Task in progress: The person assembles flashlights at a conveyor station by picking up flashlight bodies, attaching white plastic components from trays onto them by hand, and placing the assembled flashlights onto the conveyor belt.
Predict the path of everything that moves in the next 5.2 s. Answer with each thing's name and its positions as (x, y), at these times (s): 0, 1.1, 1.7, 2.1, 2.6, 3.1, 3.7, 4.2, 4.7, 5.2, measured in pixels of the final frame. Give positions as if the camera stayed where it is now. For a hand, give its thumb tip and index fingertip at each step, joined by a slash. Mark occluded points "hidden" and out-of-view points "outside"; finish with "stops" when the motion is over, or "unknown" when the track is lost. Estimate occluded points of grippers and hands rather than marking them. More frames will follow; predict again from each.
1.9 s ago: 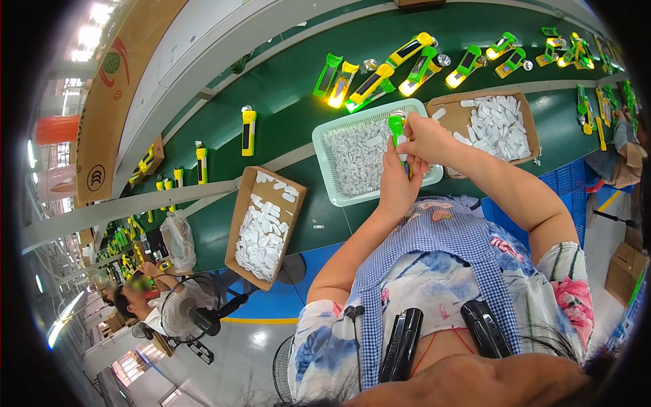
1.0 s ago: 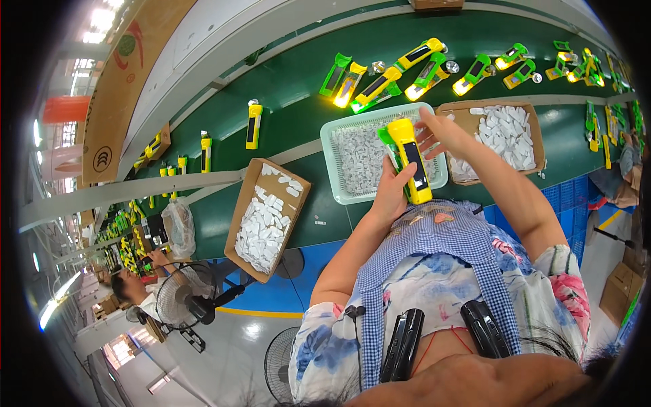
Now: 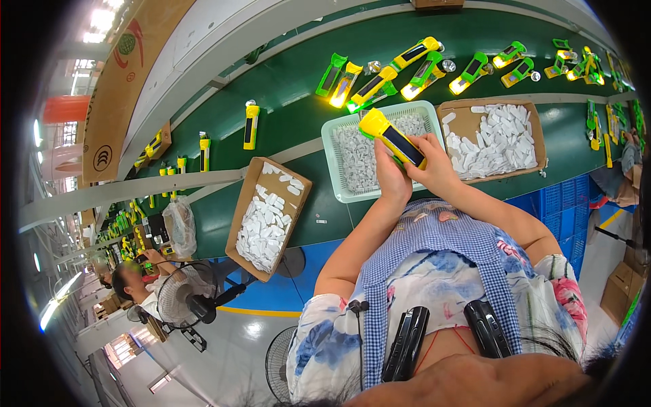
yellow and green flashlight: (394, 139) (378, 151) (373, 153) (405, 160) (442, 165) (442, 164) (340, 122) (255, 128) stops
small white plastic button: hidden hidden (402, 144) (418, 147) (412, 162) hidden hidden hidden hidden hidden
left hand: (383, 139)/(394, 132) (350, 147)/(366, 147) (326, 150)/(361, 143) (364, 155)/(380, 151) (405, 165)/(400, 150) (408, 166)/(401, 150) (344, 139)/(332, 128) (296, 110)/(280, 94) (309, 100)/(302, 96) (325, 108)/(322, 95)
right hand: (407, 166)/(409, 140) (398, 187)/(401, 173) (405, 147)/(408, 140) (418, 154)/(421, 147) (419, 165)/(416, 157) (418, 162)/(421, 157) (367, 140)/(375, 125) (423, 160)/(423, 150) (416, 153)/(415, 148) (460, 128)/(460, 120)

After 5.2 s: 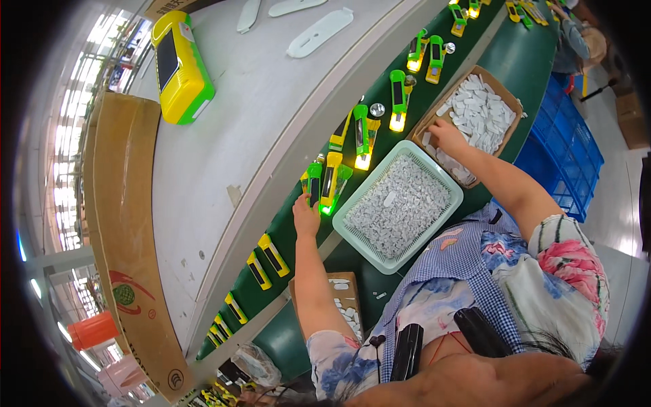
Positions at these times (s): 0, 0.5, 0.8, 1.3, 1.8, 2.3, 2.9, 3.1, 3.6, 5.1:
yellow and green flashlight: (312, 184) (295, 203) (358, 215) (451, 178) (456, 176) (446, 182) (438, 198) (432, 194) (431, 195) (408, 229)
white oval plastic cover: hidden hidden (429, 139) (444, 165) (442, 181) hidden hidden hidden hidden (394, 221)
left hand: (316, 204)/(305, 195) (301, 213)/(296, 210) (336, 229)/(350, 218) (447, 186)/(424, 180) (458, 187)/(430, 176) (433, 186)/(430, 177) (422, 199)/(440, 191) (416, 200)/(428, 190) (406, 202)/(412, 185) (379, 228)/(400, 217)
right hand: (435, 139)/(430, 132) (431, 142)/(424, 138) (435, 140)/(433, 135) (447, 161)/(450, 164) (445, 179)/(452, 180) (442, 183)/(439, 166) (436, 196)/(415, 178) (433, 189)/(419, 172) (439, 198)/(427, 176) (414, 183)/(409, 183)

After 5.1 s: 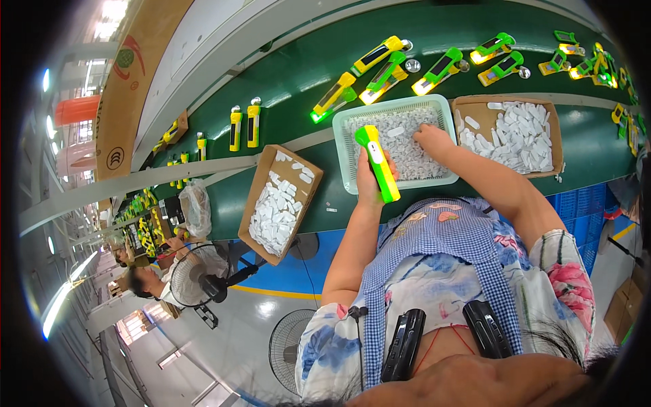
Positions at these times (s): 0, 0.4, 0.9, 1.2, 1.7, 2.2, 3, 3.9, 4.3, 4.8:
yellow and green flashlight: (377, 164) (378, 167) (382, 168) (388, 169) (407, 174) (413, 172) (284, 101) (274, 111) stops
yellow and green flashlight: (334, 97) (334, 97) (334, 97) (334, 97) (334, 97) (334, 97) (334, 97) (315, 98) (367, 114) (429, 131)
white oval plastic cover: hidden hidden hidden hidden hidden hidden hidden (478, 124) (472, 124) (430, 151)
small white plastic button: hidden (425, 134) (423, 141) (406, 160) hidden hidden hidden hidden hidden hidden
left hand: (359, 148)/(384, 153) (366, 152)/(378, 150) (342, 151)/(378, 135) (381, 155)/(384, 142) (408, 167)/(408, 152) (413, 164)/(412, 154) (295, 111)/(280, 97) (319, 118)/(310, 102) (355, 125)/(350, 104) (433, 159)/(412, 124)
right hand: (423, 143)/(420, 140) (426, 139)/(431, 134) (426, 142)/(428, 142) (415, 159)/(411, 155) (414, 161)/(414, 160) (417, 159)/(419, 136) (430, 128)/(431, 113) (487, 137)/(489, 135) (476, 127)/(473, 129) (436, 154)/(439, 154)

